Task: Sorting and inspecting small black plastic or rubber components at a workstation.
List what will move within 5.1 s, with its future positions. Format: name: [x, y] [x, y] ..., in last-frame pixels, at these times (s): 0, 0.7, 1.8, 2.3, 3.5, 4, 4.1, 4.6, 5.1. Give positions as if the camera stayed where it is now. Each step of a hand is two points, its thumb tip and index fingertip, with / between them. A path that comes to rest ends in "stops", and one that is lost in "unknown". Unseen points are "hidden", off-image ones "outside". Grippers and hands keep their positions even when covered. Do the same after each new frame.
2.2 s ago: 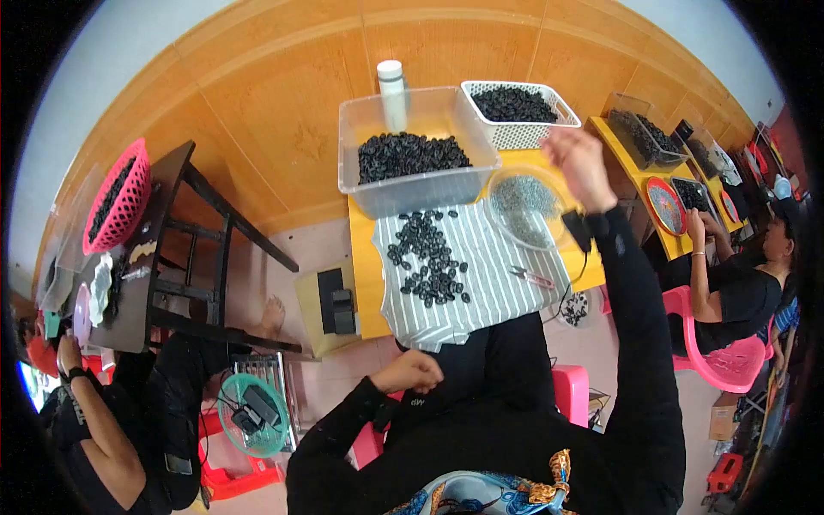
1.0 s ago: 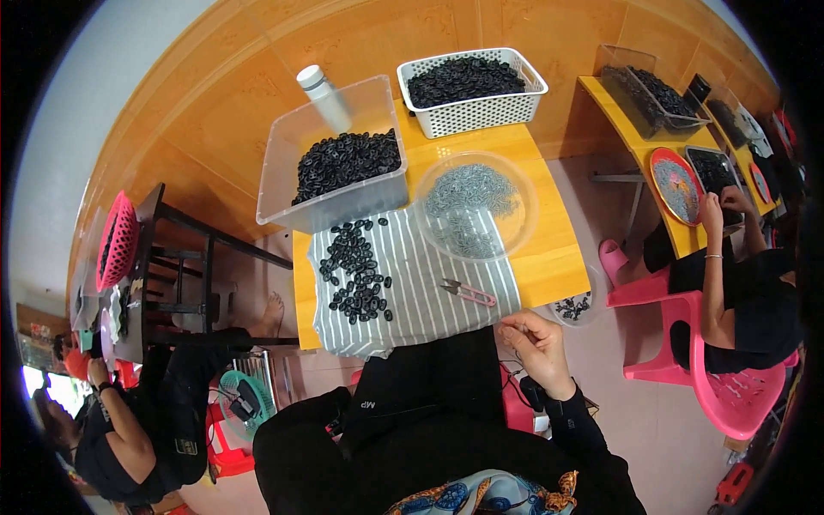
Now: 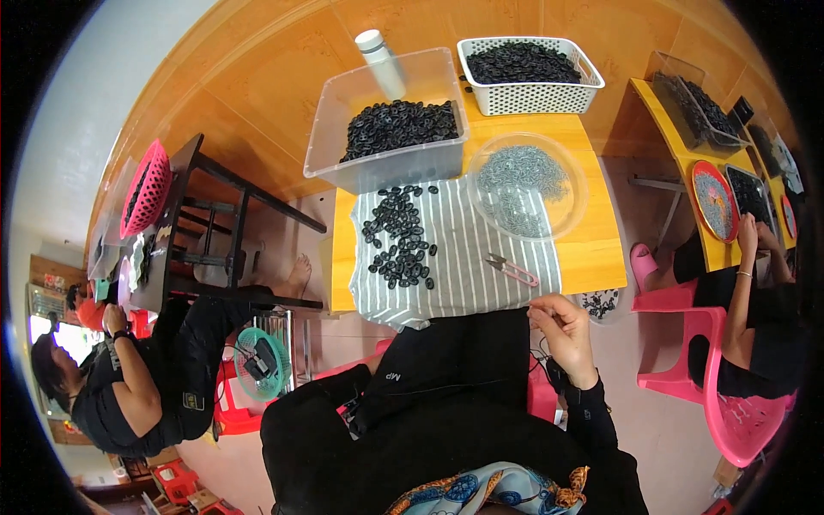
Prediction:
black oval plastic piece: [433, 250] [433, 250] [433, 250] [433, 250] [433, 250] [437, 251] [438, 250] [430, 286] [427, 290]
left hand: [413, 358]/[419, 362] [409, 350]/[418, 352] [421, 354]/[429, 357] [418, 354]/[426, 356] [413, 338]/[415, 338] [420, 293]/[430, 295] [421, 294]/[432, 296] [432, 293]/[437, 279] [429, 292]/[432, 281]
right hand: [536, 313]/[531, 307] [490, 313]/[487, 307] [486, 321]/[483, 315] [483, 321]/[479, 316] [466, 288]/[467, 281] [453, 255]/[446, 245] [454, 256]/[448, 247] [442, 296]/[442, 296] [449, 265]/[450, 260]

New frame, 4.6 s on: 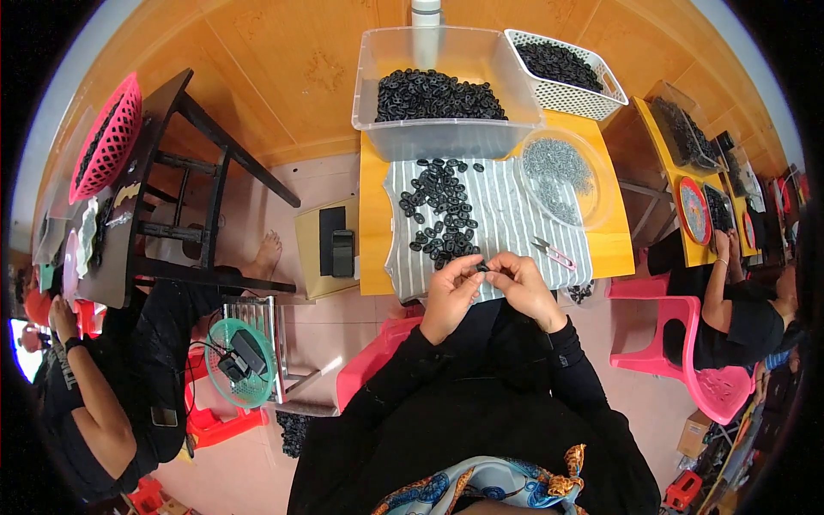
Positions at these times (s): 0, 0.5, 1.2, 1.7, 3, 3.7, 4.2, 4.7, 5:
black oval plastic piece: [483, 267] [474, 271] [476, 271] [486, 269] hidden hidden [493, 278] [493, 290] [489, 290]
left hand: [480, 274]/[481, 259] [470, 273]/[472, 262] [474, 276]/[477, 264] [481, 272]/[484, 261] [420, 223]/[413, 214] [430, 213]/[427, 208] [483, 280]/[487, 269] [486, 291]/[492, 280] [486, 294]/[492, 282]
right hand: [489, 277]/[489, 277] [491, 246]/[490, 241] [508, 254]/[506, 251] [508, 267]/[503, 264] [511, 268]/[509, 264] [507, 268]/[506, 264] [511, 277]/[509, 277] [500, 285]/[500, 283] [498, 286]/[496, 281]

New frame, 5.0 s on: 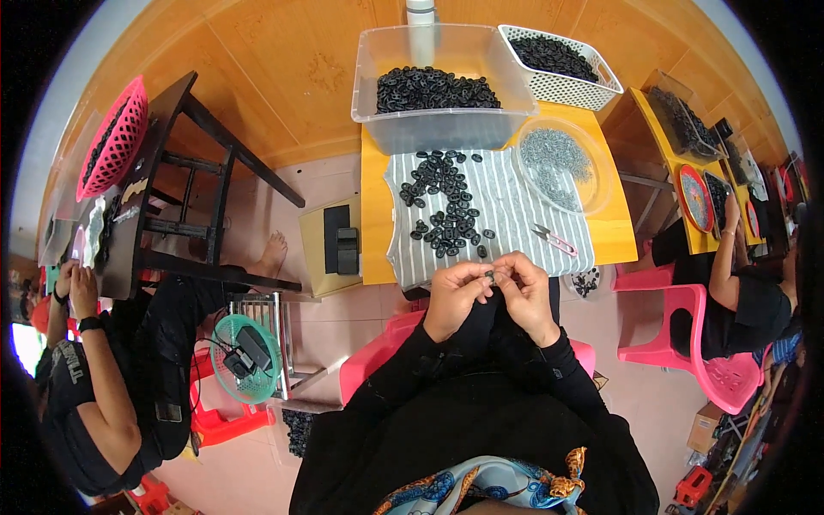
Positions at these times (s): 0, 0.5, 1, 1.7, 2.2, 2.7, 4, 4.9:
black oval plastic piece: [489, 274] [473, 270] [474, 272] [477, 273] hidden hidden hidden hidden
black oval plastic piece: [488, 233] [488, 233] [508, 233] [502, 240] [496, 249] [495, 253] [481, 268] [482, 272]
left hand: [487, 280]/[493, 269] [468, 271]/[472, 262] [470, 272]/[472, 266] [473, 275]/[476, 263] [471, 277]/[475, 262] [474, 278]/[477, 260] stops
right hand: [499, 272]/[496, 267] [506, 240]/[505, 231] [513, 244]/[517, 239] [511, 245]/[511, 237] [514, 247]/[513, 242] [497, 255]/[497, 251] [484, 280]/[482, 264] [489, 278]/[485, 271]

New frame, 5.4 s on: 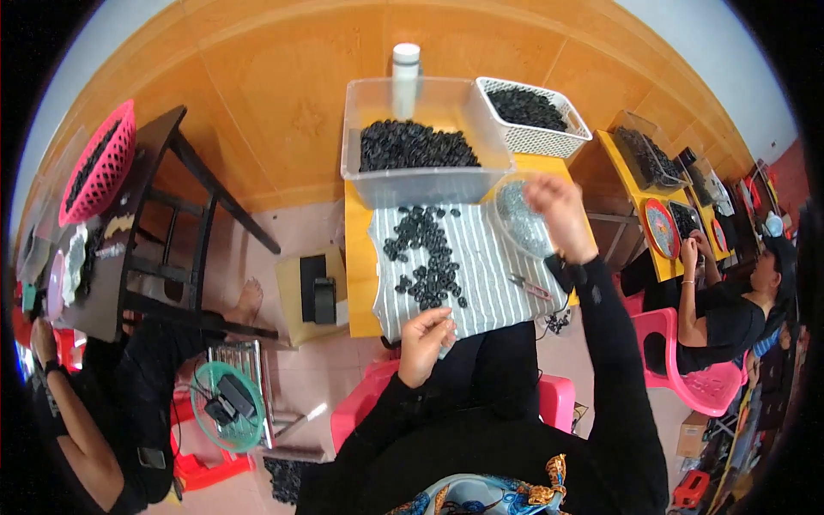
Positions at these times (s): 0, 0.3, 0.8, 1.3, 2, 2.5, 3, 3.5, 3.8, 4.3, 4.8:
black oval plastic piece: [462, 301] [462, 301] [467, 302] [464, 300] [469, 293] [474, 288] [478, 296] [462, 332] [457, 324] [464, 306] [474, 310]
left hand: [449, 323]/[451, 310] [449, 318]/[453, 308] [449, 313]/[452, 304] [449, 307]/[452, 298] [447, 306]/[452, 298] [449, 308]/[453, 298] [452, 301]/[456, 296] [457, 316]/[462, 313] [448, 319]/[452, 311] [455, 308]/[458, 299] [467, 316]/[467, 306]
right hand: [533, 189]/[528, 183] [481, 299]/[479, 295] [469, 303]/[470, 293] [470, 297]/[470, 291] [473, 293]/[475, 282] [477, 285]/[476, 282] [485, 291]/[482, 292] [475, 323]/[474, 320] [475, 297]/[476, 294] [489, 297]/[486, 296] [476, 309]/[475, 299]

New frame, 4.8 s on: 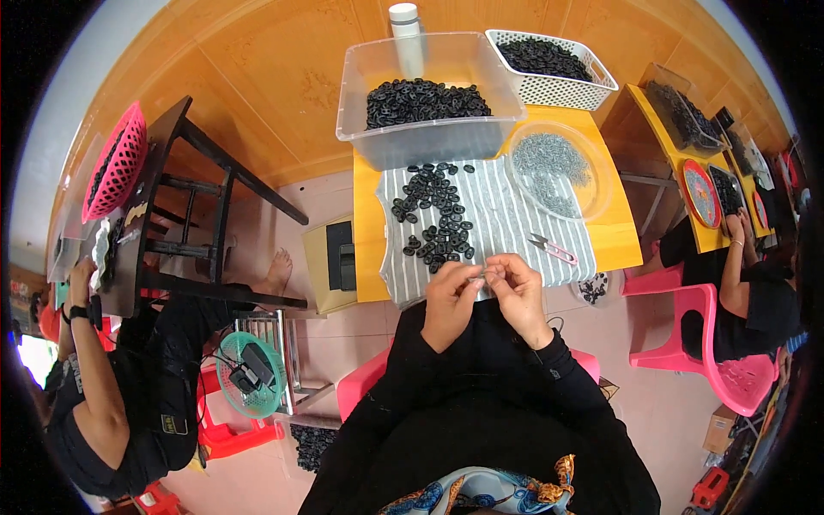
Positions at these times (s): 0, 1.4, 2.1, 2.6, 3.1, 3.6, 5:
pinch of small silver metal parts: hidden [555, 193] [562, 191] [516, 199] [506, 213] hidden hidden
left hand: [479, 282]/[479, 271] [469, 287]/[471, 291] [471, 287]/[471, 291] [472, 286]/[473, 290] [474, 287]/[474, 291] [475, 291]/[473, 293] [474, 282]/[475, 284]
right hand: [490, 274]/[488, 263] [559, 195]/[557, 191] [565, 191]/[563, 189] [521, 202]/[515, 201] [521, 216]/[512, 210] [505, 220]/[498, 215] [517, 224]/[513, 222]

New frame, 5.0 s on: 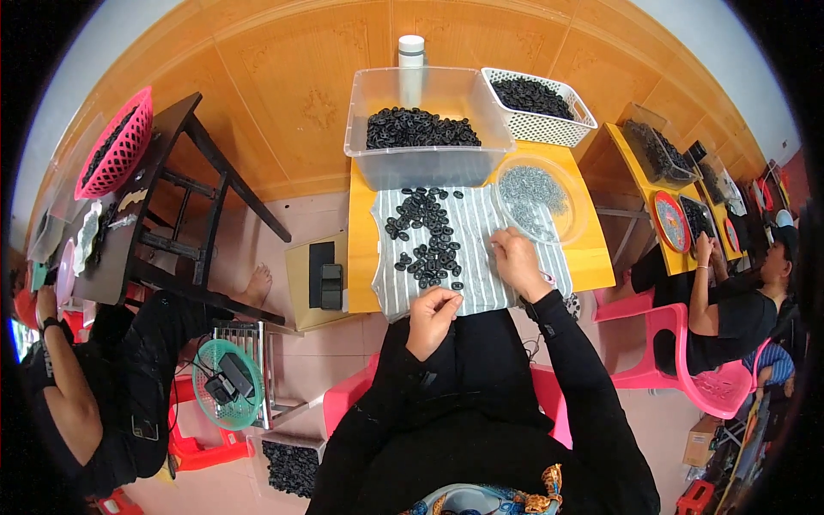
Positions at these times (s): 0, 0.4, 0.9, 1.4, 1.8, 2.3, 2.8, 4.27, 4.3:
left hand: [459, 298]/[460, 301] [460, 299]/[461, 301] [459, 298]/[460, 301] [460, 299]/[461, 302] [459, 299]/[460, 301] [460, 298]/[461, 301] [461, 299]/[462, 301] [420, 260]/[421, 258] [403, 242]/[404, 238]
right hand: [500, 247]/[496, 246] [494, 242]/[485, 233] [496, 237]/[490, 230] [498, 240]/[492, 233] [498, 238]/[493, 234] [494, 260]/[490, 254] [482, 272]/[483, 271] [490, 311]/[491, 311] [490, 312]/[491, 313]

